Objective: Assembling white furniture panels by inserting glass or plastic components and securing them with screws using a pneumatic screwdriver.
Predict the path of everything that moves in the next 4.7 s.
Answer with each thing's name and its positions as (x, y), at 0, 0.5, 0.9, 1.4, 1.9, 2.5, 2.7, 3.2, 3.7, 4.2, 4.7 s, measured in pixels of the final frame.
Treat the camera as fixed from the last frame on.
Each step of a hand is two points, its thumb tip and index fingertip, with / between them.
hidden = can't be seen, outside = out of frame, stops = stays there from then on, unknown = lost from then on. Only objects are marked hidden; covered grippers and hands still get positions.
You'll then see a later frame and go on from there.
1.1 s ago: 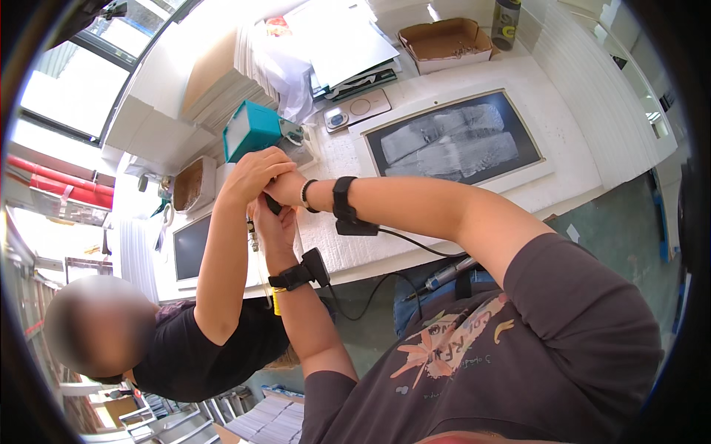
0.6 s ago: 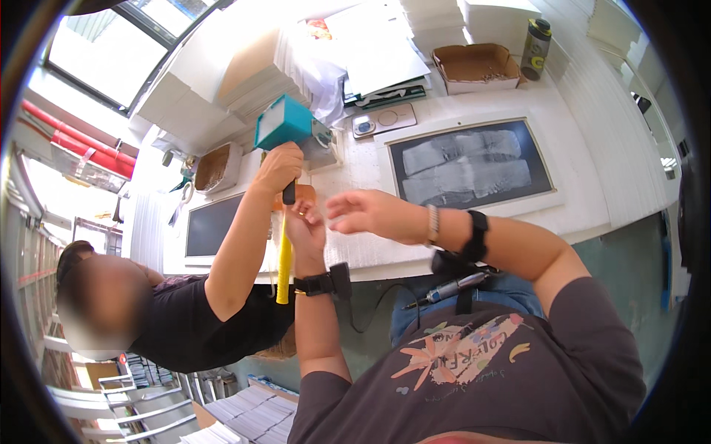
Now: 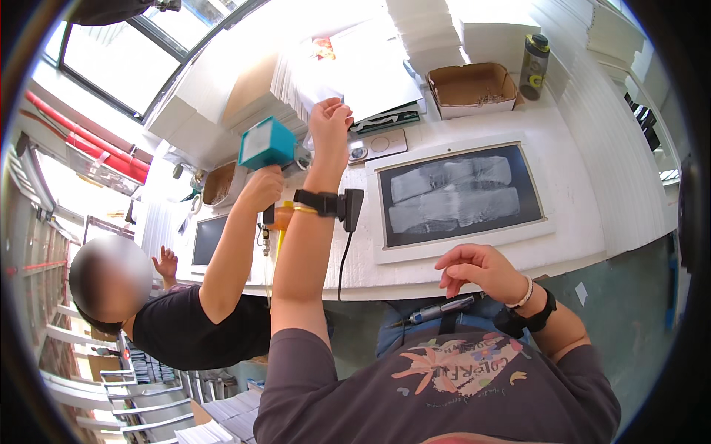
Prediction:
thin white backing panel: (251, 82) (251, 82) (251, 82) (251, 82) (255, 78) (239, 66) (236, 69) (364, 141) (454, 209) (463, 196) (460, 194)
left hand: (346, 104)/(339, 98) (339, 185)/(327, 178) (328, 179)/(310, 171) (310, 154)/(303, 156) (271, 95)/(264, 98) (228, 53)/(221, 64) (194, 74)/(195, 89) (251, 157)/(273, 152) (363, 169)/(376, 180) (368, 196)/(367, 189) (394, 223)/(389, 183)
right hand: (453, 270)/(440, 269) (466, 264)/(455, 264) (458, 268)/(449, 268) (457, 268)/(448, 268) (465, 266)/(456, 266) (463, 269)/(454, 269) (458, 277)/(448, 277) (552, 167)/(531, 163) (553, 199)/(548, 183) (550, 194)/(548, 178) (541, 188)/(545, 173)

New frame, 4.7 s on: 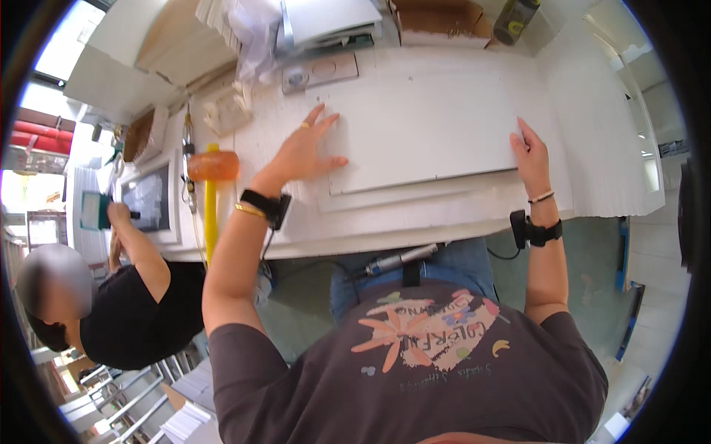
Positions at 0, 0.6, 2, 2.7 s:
silver pneumatic screwdriver: (401, 259) (401, 259) (417, 258) (449, 268)
left hand: (343, 162)/(336, 116) (343, 177)/(339, 118) (404, 270)/(393, 254) (420, 300)/(420, 271)
right hand: (513, 136)/(518, 121) (494, 147)/(513, 123) (440, 255)/(435, 248) (452, 293)/(448, 253)

